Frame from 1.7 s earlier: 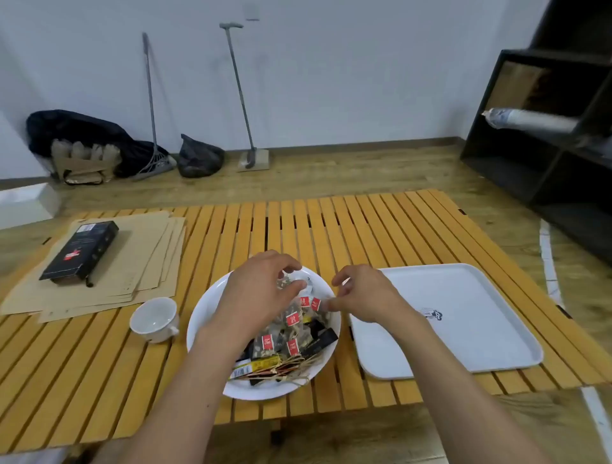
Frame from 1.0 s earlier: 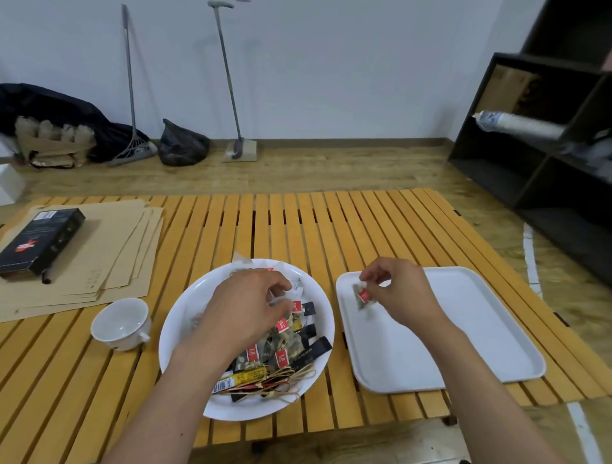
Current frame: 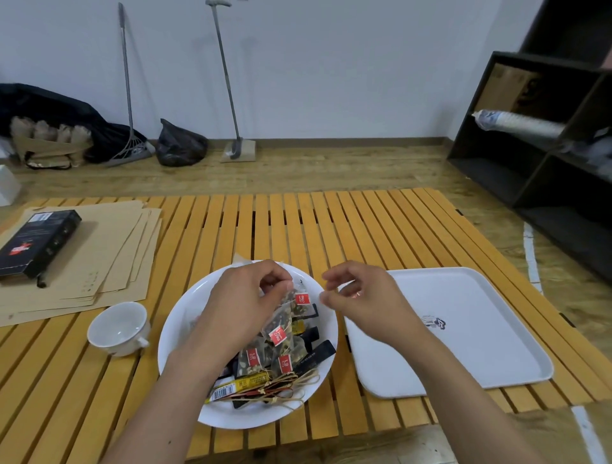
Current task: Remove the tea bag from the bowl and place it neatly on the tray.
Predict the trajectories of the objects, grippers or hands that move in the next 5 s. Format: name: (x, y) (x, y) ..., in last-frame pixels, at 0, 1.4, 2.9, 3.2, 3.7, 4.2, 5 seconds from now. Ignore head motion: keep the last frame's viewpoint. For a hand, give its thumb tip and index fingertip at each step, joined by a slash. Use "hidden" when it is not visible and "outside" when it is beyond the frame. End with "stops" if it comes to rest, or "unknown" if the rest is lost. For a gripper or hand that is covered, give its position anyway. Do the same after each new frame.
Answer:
pyramid tea bag with red tag: (299, 299) (371, 287) stops
pyramid tea bag with red tag: (277, 334) (281, 316) (390, 291) stops
pyramid tea bag with red tag: hidden hidden (296, 306) (301, 305) (318, 301) (402, 257) (401, 283)
left hand: (287, 283)/(291, 284) (297, 316)/(287, 313) (292, 291)/(299, 286) (296, 292)/(303, 280) (305, 287)/(309, 271) (305, 282)/(307, 268) (250, 277)/(255, 263)
right hand: (322, 293)/(325, 278) (381, 293)/(379, 281) (393, 292)/(401, 288) (401, 301)/(406, 287) (374, 283)/(387, 270) (407, 261)/(411, 264) (422, 276)/(415, 283)

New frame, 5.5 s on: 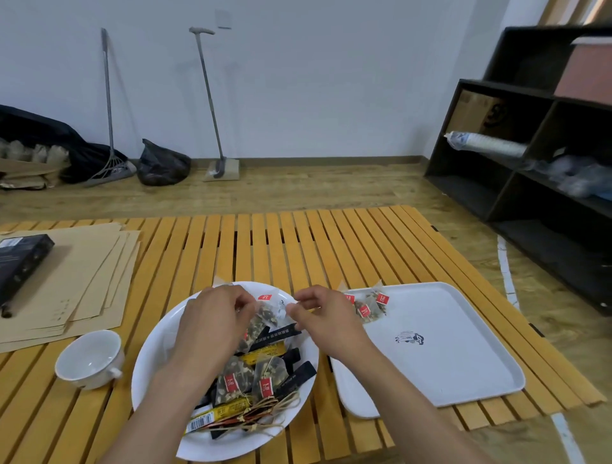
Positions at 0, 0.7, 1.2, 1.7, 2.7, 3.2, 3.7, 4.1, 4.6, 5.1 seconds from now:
pyramid tea bag with red tag: hidden (407, 295) (394, 308) stops
pyramid tea bag with red tag: hidden hidden hidden hidden (268, 312) (416, 279) (415, 299) (413, 300) stops
pyramid tea bag with red tag: hidden hidden hidden hidden (243, 314) (308, 323) (326, 330) (310, 324) (339, 302) (440, 299)
pyramid tea bag with red tag: hidden hidden hidden (244, 332) (231, 329) (297, 329) (316, 335) (299, 330) (318, 318) (347, 325)
left hand: (256, 300)/(257, 309) (323, 324)/(321, 314) (294, 316)/(297, 300) (241, 347)/(232, 317) (246, 300)/(241, 308) (315, 306)/(311, 309) (335, 310)/(330, 314) (318, 308)/(312, 309) (310, 332)/(313, 295) (347, 310)/(348, 291)
right hand: (287, 303)/(293, 298) (413, 297)/(414, 295) (403, 314)/(406, 296) (284, 325)/(286, 312) (279, 306)/(277, 308) (426, 277)/(423, 276) (440, 305)/(428, 292) (404, 279)/(397, 271) (333, 314)/(334, 305) (442, 300)/(452, 295)

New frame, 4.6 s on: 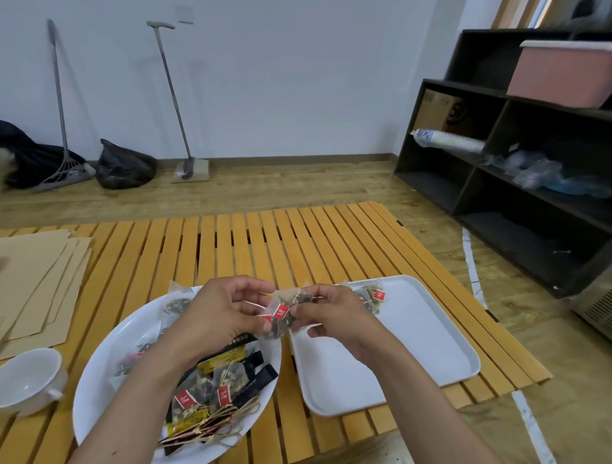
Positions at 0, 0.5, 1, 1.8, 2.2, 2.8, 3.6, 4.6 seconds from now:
pyramid tea bag with red tag: (300, 301) (403, 292) (405, 303) hidden hidden (386, 297) stops
pyramid tea bag with red tag: (277, 320) (308, 324) (310, 327) (315, 319) (363, 281) (409, 288) hidden (399, 288)
left hand: (269, 334)/(273, 296) (307, 309)/(308, 290) (308, 313)/(311, 295) (309, 297)/(311, 288) (314, 297)/(311, 292) (307, 312)/(303, 310) (262, 303)/(262, 297) (205, 274)/(205, 263)
right hand: (294, 314)/(295, 304) (404, 293)/(413, 287) (421, 304)/(417, 300) (329, 316)/(332, 302) (371, 291)/(366, 284) (428, 292)/(426, 276) (358, 268)/(352, 261) (279, 286)/(282, 268)

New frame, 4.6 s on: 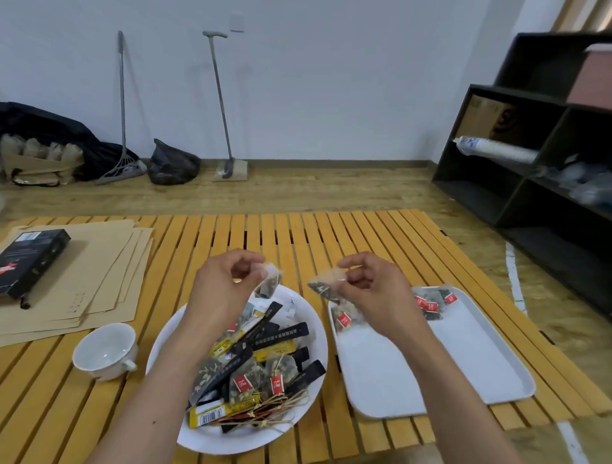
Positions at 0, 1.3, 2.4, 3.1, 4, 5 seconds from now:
pyramid tea bag with red tag: (327, 285) (350, 349) stops
pyramid tea bag with red tag: (267, 281) (328, 321) (357, 315) (383, 341) (370, 331) (374, 332)
pyramid tea bag with red tag: hidden (233, 325) (233, 325) (233, 325) (233, 325) (276, 323)
left hand: (264, 269)/(264, 258) (325, 303)/(328, 302) (345, 317)/(345, 312) (352, 334)/(351, 329) (343, 324)/(346, 313) (275, 310)/(276, 299)
right hand: (334, 286)/(336, 269) (362, 356)/(370, 354) (366, 297)/(355, 306) (387, 314)/(381, 308) (389, 336)/(384, 323) (297, 350)/(293, 353)

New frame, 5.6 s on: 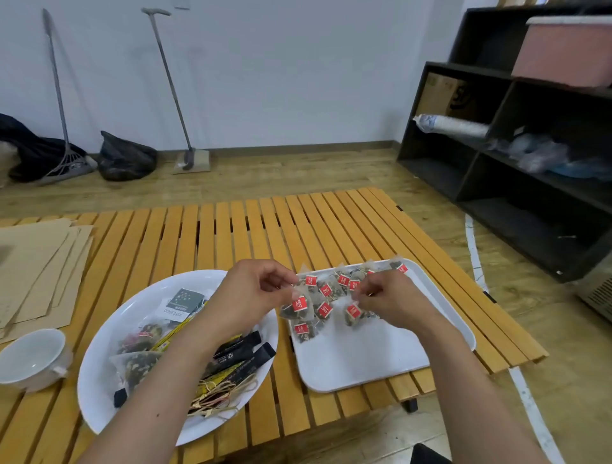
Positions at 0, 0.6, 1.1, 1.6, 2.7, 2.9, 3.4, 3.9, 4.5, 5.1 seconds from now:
pyramid tea bag with red tag: (356, 312) (340, 313) stops
pyramid tea bag with red tag: (298, 306) (314, 308) (351, 297) (373, 310) (367, 309) stops
pyramid tea bag with red tag: (189, 371) (189, 371) (189, 371) (189, 371) (189, 371) (189, 371) (192, 371) (283, 282) (395, 306) (385, 304)
pyramid tea bag with red tag: (136, 368) (136, 368) (136, 368) (136, 368) (136, 368) (136, 368) (126, 379) (238, 288) (341, 303) (345, 303)
left hand: (296, 295)/(296, 286) (313, 297)/(312, 289) (335, 301)/(331, 289) (301, 318)/(317, 307) (240, 293)/(237, 284) (189, 319)/(185, 303) (113, 373)/(144, 351) (233, 279)/(235, 262) (335, 293)/(334, 273) (337, 294)/(337, 273)
right hand: (363, 304)/(358, 303) (360, 318)/(359, 301) (358, 304)/(362, 294) (387, 315)/(392, 306) (293, 296)/(291, 289) (235, 331)/(238, 316) (195, 351)/(196, 353) (295, 277)/(295, 275) (404, 296)/(394, 291) (397, 315)/(390, 294)

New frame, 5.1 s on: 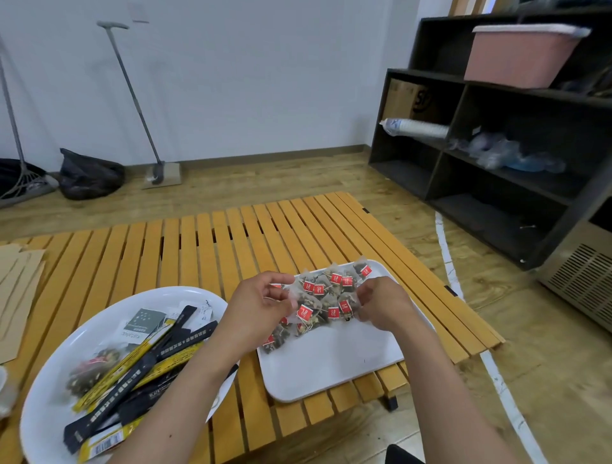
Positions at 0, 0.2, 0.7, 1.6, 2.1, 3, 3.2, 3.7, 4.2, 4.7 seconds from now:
pyramid tea bag with red tag: (305, 309) (307, 308) (369, 275) (369, 301) (377, 293) (368, 305) (368, 306) (363, 306) (366, 301) (366, 301)
left hand: (297, 301)/(296, 280) (299, 302)/(298, 279) (304, 295)/(301, 280) (303, 298)/(302, 287) (302, 300)/(302, 288) (302, 302)/(302, 289) (300, 301)/(300, 290) (293, 325)/(301, 315) (287, 331)/(307, 324) (181, 319)/(180, 306)
right hand: (361, 316)/(355, 296) (352, 287)/(351, 274) (380, 271)/(379, 271) (366, 290)/(381, 299) (393, 277)/(385, 279) (376, 267)/(377, 295) (391, 283)/(386, 297) (364, 312)/(365, 315) (325, 342)/(311, 331) (241, 317)/(239, 318)

